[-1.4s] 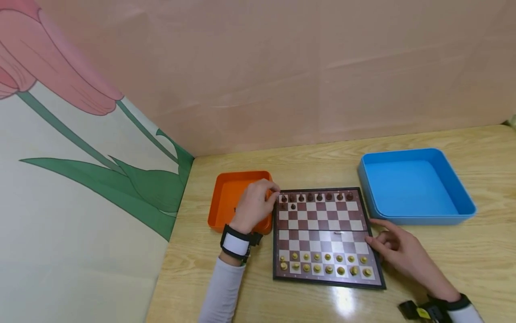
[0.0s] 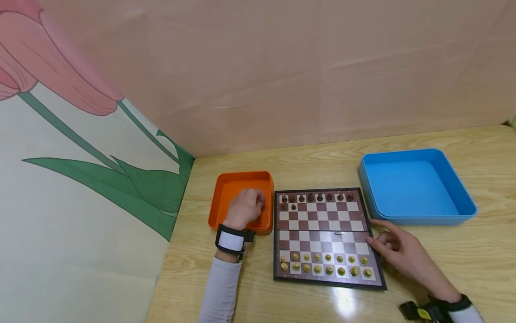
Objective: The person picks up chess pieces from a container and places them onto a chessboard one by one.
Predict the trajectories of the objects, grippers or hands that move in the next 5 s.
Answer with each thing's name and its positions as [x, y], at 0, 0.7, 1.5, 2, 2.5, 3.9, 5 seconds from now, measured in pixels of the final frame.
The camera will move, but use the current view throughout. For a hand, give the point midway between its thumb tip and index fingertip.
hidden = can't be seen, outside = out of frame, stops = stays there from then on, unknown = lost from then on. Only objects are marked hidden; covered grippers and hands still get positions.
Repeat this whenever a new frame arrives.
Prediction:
dark chess pawn: [262, 203] [263, 193] [291, 198] [302, 202] [303, 206] stops
left hand: [278, 204] [278, 191] [305, 197] [315, 202] [317, 206] [268, 205] [263, 210]

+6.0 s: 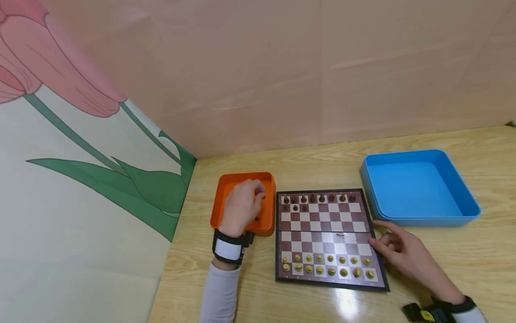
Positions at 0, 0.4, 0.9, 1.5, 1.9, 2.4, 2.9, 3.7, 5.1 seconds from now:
dark chess pawn: [264, 196] [281, 194] [305, 199] [314, 204] stops
left hand: [278, 194] [295, 193] [317, 199] [328, 203] [328, 203] [328, 204] [323, 200] [277, 194] [269, 209]

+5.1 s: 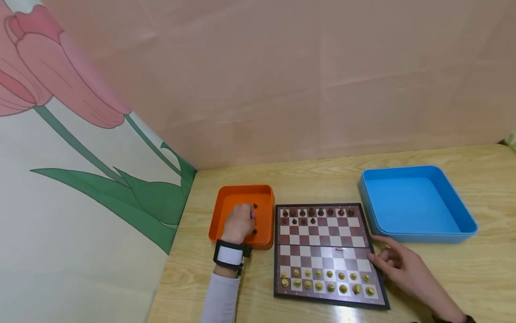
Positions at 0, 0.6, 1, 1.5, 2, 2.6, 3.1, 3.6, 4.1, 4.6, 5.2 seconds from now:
dark chess pawn: hidden [257, 209] [283, 208] [309, 214] [321, 219] stops
left hand: [268, 220] [273, 210] [297, 208] [323, 215] [335, 219] [340, 220] [339, 219] [313, 209] [276, 206] [271, 227] [270, 230]

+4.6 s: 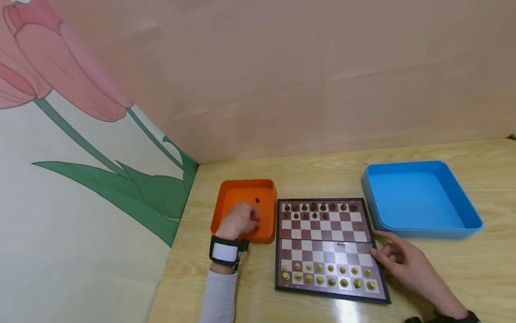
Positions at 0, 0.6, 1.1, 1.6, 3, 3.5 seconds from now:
dark chess pawn: [256, 224] [255, 223] [255, 219] [258, 208] [326, 211] [335, 215]
left hand: [273, 221] [271, 224] [270, 219] [274, 207] [340, 209] [349, 213]

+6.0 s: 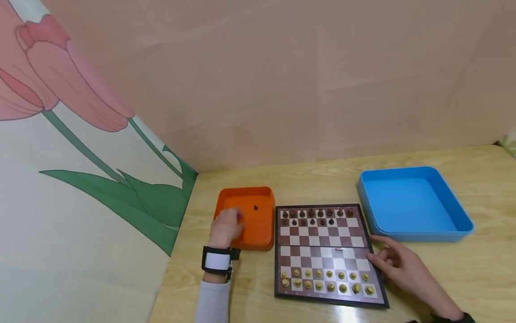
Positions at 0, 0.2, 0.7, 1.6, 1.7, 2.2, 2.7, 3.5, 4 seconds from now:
dark chess pawn: hidden [238, 225] [237, 227] [241, 221] [243, 218] [263, 213] [292, 211] [340, 215] [344, 219]
left hand: [257, 221] [253, 227] [250, 226] [255, 217] [256, 216] [276, 210] [306, 211] [352, 215] [357, 220]

